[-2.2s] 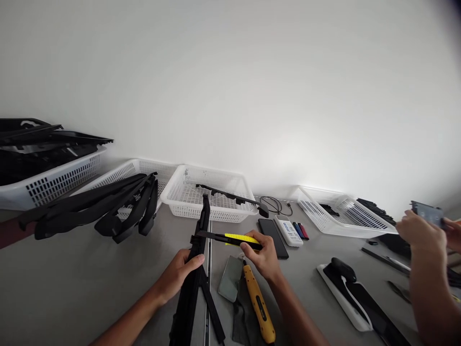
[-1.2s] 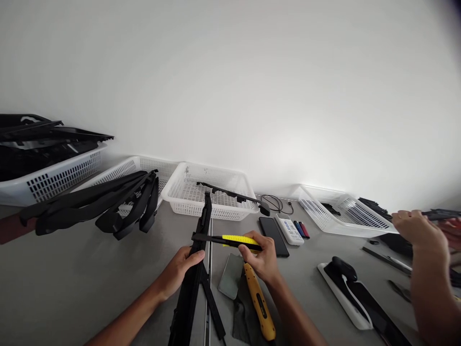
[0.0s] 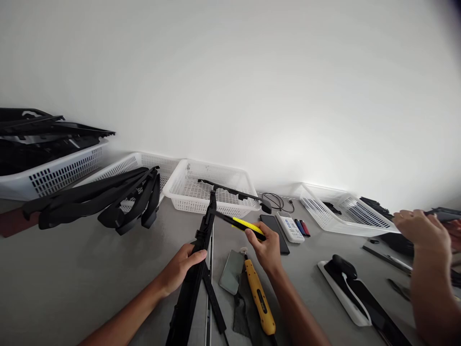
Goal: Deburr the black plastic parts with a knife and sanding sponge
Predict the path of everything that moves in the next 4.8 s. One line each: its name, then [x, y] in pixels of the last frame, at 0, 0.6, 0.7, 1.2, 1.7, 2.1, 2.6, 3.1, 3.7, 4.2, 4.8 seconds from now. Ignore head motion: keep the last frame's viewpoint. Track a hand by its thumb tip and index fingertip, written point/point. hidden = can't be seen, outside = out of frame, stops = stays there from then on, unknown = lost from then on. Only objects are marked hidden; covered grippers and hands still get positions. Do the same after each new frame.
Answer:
long black plastic trim part: [194, 269] [195, 273] [196, 273] [196, 272] [196, 272] [196, 271] [196, 271] [194, 269] [206, 263] [201, 256] [200, 255]
yellow and black utility knife: [240, 224] [246, 216] [245, 218] [246, 222] [247, 221] [243, 221] [234, 236] [232, 237] [234, 227] [238, 225] [234, 232]
left hand: [209, 249]/[196, 266] [211, 253]/[196, 269] [211, 255]/[196, 270] [211, 254]/[197, 269] [211, 254]/[197, 269] [211, 253]/[197, 268] [211, 252]/[196, 269] [208, 248]/[195, 266] [210, 251]/[203, 268] [204, 246]/[201, 257] [203, 245]/[200, 257]
right hand: [247, 230]/[248, 235] [254, 224]/[254, 230] [254, 223]/[254, 230] [254, 226]/[255, 233] [255, 227]/[256, 233] [252, 227]/[253, 233] [244, 236]/[246, 242] [242, 239]/[244, 243] [243, 232]/[244, 235] [245, 231]/[247, 237] [242, 236]/[244, 242]

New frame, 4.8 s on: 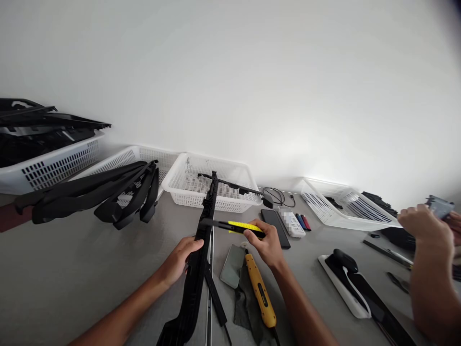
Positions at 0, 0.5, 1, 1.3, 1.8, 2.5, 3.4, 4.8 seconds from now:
long black plastic trim part: [200, 249] [200, 249] [200, 249] [200, 249] [201, 249] [200, 244] [205, 226] [211, 209]
yellow and black utility knife: [234, 227] [240, 216] [231, 229] [231, 226] [231, 234] [228, 231] [233, 226] [238, 219]
left hand: [203, 239]/[200, 251] [205, 240]/[200, 254] [204, 239]/[201, 253] [205, 241]/[201, 256] [204, 241]/[201, 255] [198, 237]/[202, 250] [207, 244]/[205, 251] [202, 236]/[218, 236]
right hand: [242, 230]/[245, 236] [247, 222]/[248, 229] [242, 228]/[245, 236] [243, 227]/[245, 234] [242, 230]/[245, 238] [239, 231]/[242, 239] [243, 231]/[246, 237] [246, 225]/[248, 231]

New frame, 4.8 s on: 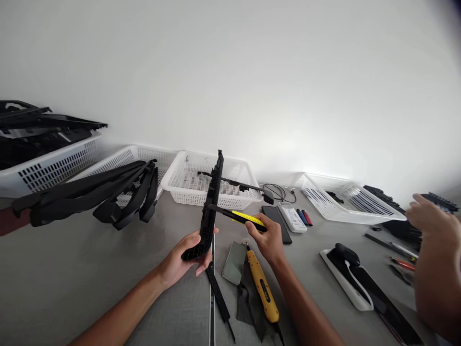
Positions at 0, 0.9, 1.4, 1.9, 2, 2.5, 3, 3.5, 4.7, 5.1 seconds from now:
yellow and black utility knife: [238, 216] [231, 234] [224, 235] [232, 227] [235, 224] [240, 212] [233, 226] [228, 237] [233, 239] [235, 230]
left hand: [202, 234]/[218, 234] [187, 219]/[211, 238] [192, 220]/[213, 236] [194, 221]/[213, 238] [194, 221]/[212, 240] [201, 232]/[215, 244] [198, 224]/[215, 243] [193, 220]/[216, 236] stops
right hand: [246, 222]/[249, 228] [240, 235]/[243, 239] [237, 241]/[244, 244] [244, 230]/[250, 236] [245, 229]/[251, 234] [248, 220]/[244, 214] [251, 229]/[242, 225] [246, 239]/[236, 235] [253, 238]/[243, 234] [255, 234]/[245, 228]

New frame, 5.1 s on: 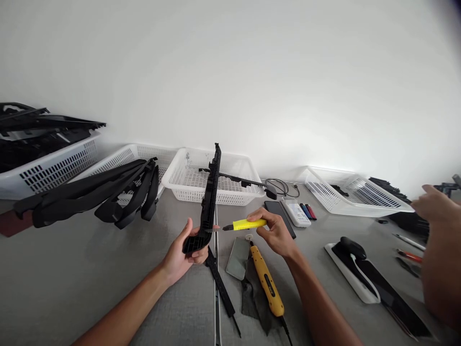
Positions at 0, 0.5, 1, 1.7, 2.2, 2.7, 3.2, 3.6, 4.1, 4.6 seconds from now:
long black plastic trim part: [210, 200] [211, 200] [212, 202] [211, 203] [213, 208] [212, 206] [213, 207] [212, 207] [204, 226] [200, 225]
yellow and black utility knife: [238, 226] [242, 218] [239, 220] [239, 219] [236, 212] [236, 214] [237, 211] [239, 215] [238, 228] [233, 231]
left hand: [194, 217]/[220, 231] [197, 219]/[221, 234] [201, 223]/[222, 236] [207, 229]/[223, 240] [211, 235]/[226, 247] [208, 232]/[223, 242] [210, 233]/[224, 246] [209, 233]/[223, 245] [202, 226]/[220, 231] [193, 217]/[212, 228]
right hand: [259, 230]/[248, 224] [260, 226]/[251, 219] [257, 225]/[246, 218] [257, 224]/[247, 218] [255, 221]/[243, 213] [254, 221]/[241, 210] [257, 219]/[243, 210] [260, 219]/[246, 211] [258, 224]/[243, 218] [253, 226]/[238, 223]

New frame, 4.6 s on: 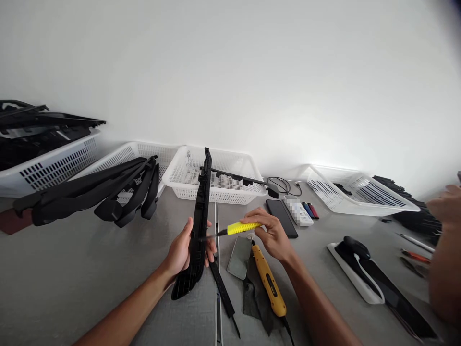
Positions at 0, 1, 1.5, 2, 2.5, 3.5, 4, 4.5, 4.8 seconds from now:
long black plastic trim part: [200, 223] [200, 225] [199, 225] [197, 225] [204, 228] [203, 236] [201, 234] [201, 234] [199, 239]
yellow and black utility knife: [233, 230] [235, 219] [240, 222] [237, 227] [236, 217] [231, 223] [237, 221] [233, 232] [230, 217]
left hand: [193, 216]/[212, 227] [195, 216]/[211, 226] [195, 215]/[208, 227] [196, 217]/[207, 229] [201, 221]/[209, 231] [196, 218]/[212, 236] [194, 217]/[210, 234] [192, 217]/[211, 231] [197, 217]/[209, 230]
right hand: [255, 225]/[239, 221] [256, 224]/[242, 218] [262, 222]/[245, 216] [259, 224]/[243, 219] [256, 222]/[241, 215] [252, 226]/[237, 217] [259, 224]/[243, 216] [254, 228]/[238, 223] [241, 226]/[234, 214]

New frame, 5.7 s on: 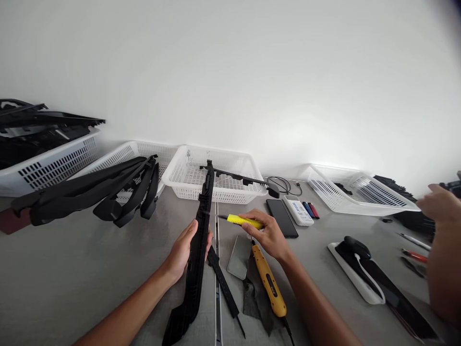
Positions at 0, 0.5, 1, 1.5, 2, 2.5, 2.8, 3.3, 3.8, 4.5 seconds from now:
long black plastic trim part: [199, 244] [199, 245] [197, 247] [195, 260] [196, 260] [195, 260] [195, 259] [195, 259] [193, 267] [195, 268]
yellow and black utility knife: [233, 219] [234, 216] [234, 217] [232, 228] [231, 224] [232, 223] [232, 225] [235, 217] [233, 219] [231, 228]
left hand: [200, 218]/[210, 234] [200, 219]/[210, 234] [199, 218]/[205, 230] [206, 223]/[208, 229] [206, 222]/[209, 228] [206, 223]/[208, 231] [206, 223]/[208, 230] [204, 225]/[208, 227] [200, 222]/[211, 222] [204, 224]/[212, 229]

